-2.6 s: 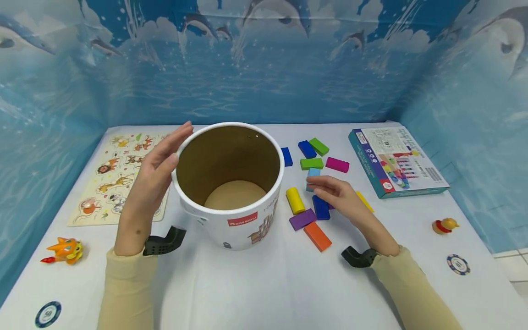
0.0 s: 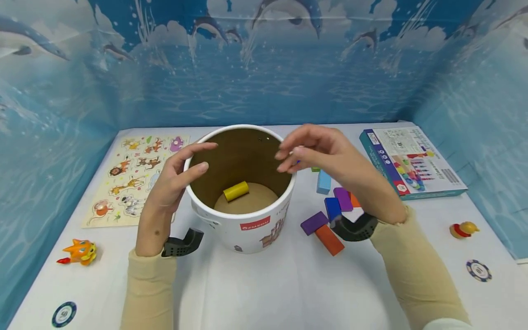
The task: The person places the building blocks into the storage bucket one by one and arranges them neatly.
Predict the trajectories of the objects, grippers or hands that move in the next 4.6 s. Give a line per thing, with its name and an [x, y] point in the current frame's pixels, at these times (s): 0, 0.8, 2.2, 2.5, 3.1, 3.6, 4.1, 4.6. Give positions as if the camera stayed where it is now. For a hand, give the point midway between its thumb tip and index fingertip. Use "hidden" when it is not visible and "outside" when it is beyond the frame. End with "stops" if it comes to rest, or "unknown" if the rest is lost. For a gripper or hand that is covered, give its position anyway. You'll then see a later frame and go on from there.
orange triangular block: [355, 200] [354, 194] [244, 164] [244, 199] [230, 205] stops
yellow rectangular block: [374, 204] [374, 204] [374, 204] [374, 204] [374, 204] [374, 200] [371, 201] [363, 158]
right hand: [296, 152] [360, 190] [245, 158] [240, 193] [317, 144] [386, 195] [381, 198] [374, 154]

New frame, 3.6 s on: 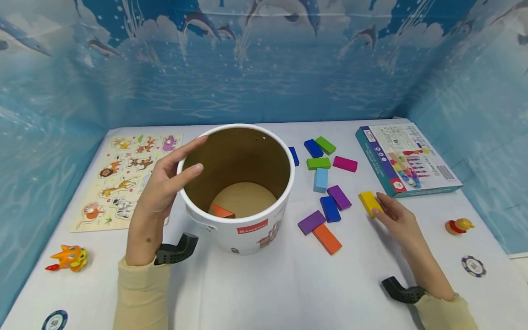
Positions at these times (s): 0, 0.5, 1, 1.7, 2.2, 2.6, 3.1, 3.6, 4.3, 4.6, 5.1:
yellow rectangular block: [370, 204] [367, 203] [360, 163] [229, 160] [223, 184] [250, 198] stops
purple rectangular block: [339, 197] [339, 197] [339, 197] [339, 197] [339, 197] [339, 197] [339, 197] [337, 199] [341, 178] [281, 142] [230, 166]
right hand: [382, 198] [378, 201] [372, 159] [240, 156] [228, 165] [305, 145] [352, 187] [342, 201] [350, 175] [293, 137] [238, 154]

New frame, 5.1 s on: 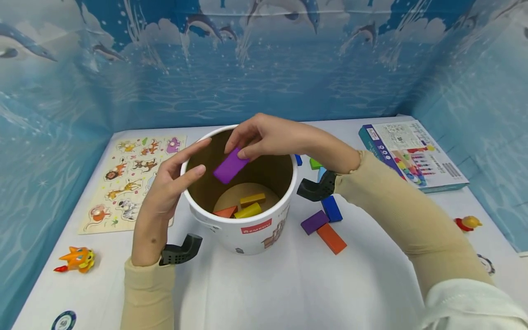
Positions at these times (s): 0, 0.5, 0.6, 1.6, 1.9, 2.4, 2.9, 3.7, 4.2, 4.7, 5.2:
purple rectangular block: [232, 165] [239, 216] hidden hidden hidden hidden hidden hidden hidden hidden hidden
dark blue rectangular block: [332, 209] [332, 209] [332, 209] [332, 208] [336, 203] [309, 138] [240, 178] hidden hidden hidden hidden
purple rectangular block: [314, 222] [314, 222] [314, 222] [314, 222] [314, 222] [314, 222] [314, 222] [314, 222] [314, 222] [314, 223] [321, 182]
right hand: [240, 154] [249, 136] [283, 129] [338, 207] [342, 198] [316, 126] [238, 170] [321, 155] [330, 210] [326, 219] [336, 176]

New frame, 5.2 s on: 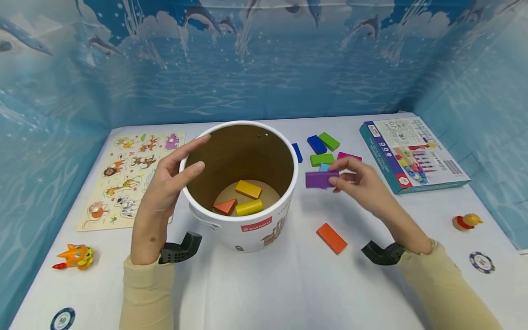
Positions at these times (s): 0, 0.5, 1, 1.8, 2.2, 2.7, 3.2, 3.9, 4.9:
purple rectangular block: [321, 180] [248, 162] [261, 199] hidden hidden hidden hidden hidden hidden
orange rectangular block: [332, 238] [332, 238] [332, 238] [332, 238] [331, 239] [334, 229] [286, 145] [240, 204] [240, 204]
right hand: [337, 174] [255, 141] [254, 185] [335, 214] [335, 236] [340, 220] [292, 129] [235, 153] [334, 170]

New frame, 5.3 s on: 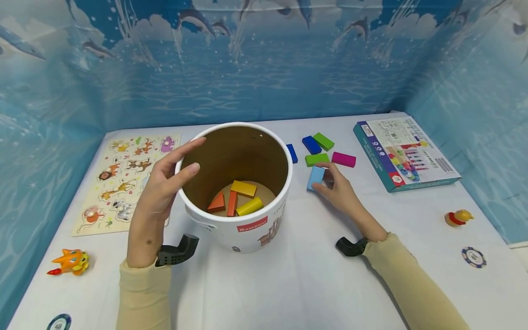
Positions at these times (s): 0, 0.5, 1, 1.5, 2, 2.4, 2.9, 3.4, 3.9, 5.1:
light blue block: [316, 179] [305, 128] [242, 153] [246, 214] stops
green rectangular block: [317, 159] [317, 159] [317, 159] [317, 159] [317, 159] [319, 160] [317, 164] [294, 115] [225, 167] [232, 195]
right hand: [322, 174] [313, 120] [239, 141] [248, 132] [334, 139] [328, 158] [328, 160] [309, 114] [233, 157] [287, 169]

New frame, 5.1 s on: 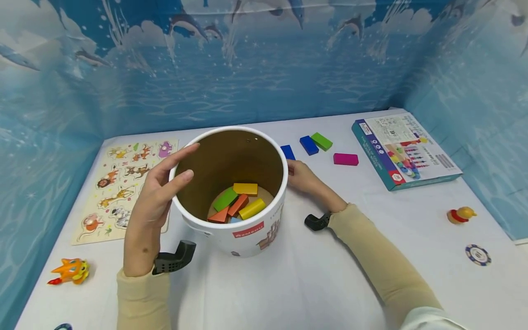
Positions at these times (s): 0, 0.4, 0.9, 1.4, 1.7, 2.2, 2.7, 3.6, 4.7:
small rounded magenta block: hidden hidden [277, 126] [217, 170] [223, 195] stops
magenta rectangular block: [346, 159] [346, 159] [346, 159] [346, 159] [346, 159] [346, 159] [345, 160] [293, 140] [207, 218]
right hand: [285, 170] [289, 169] [287, 128] [226, 167] [223, 168] [315, 130] [351, 160] [303, 133] [244, 143]

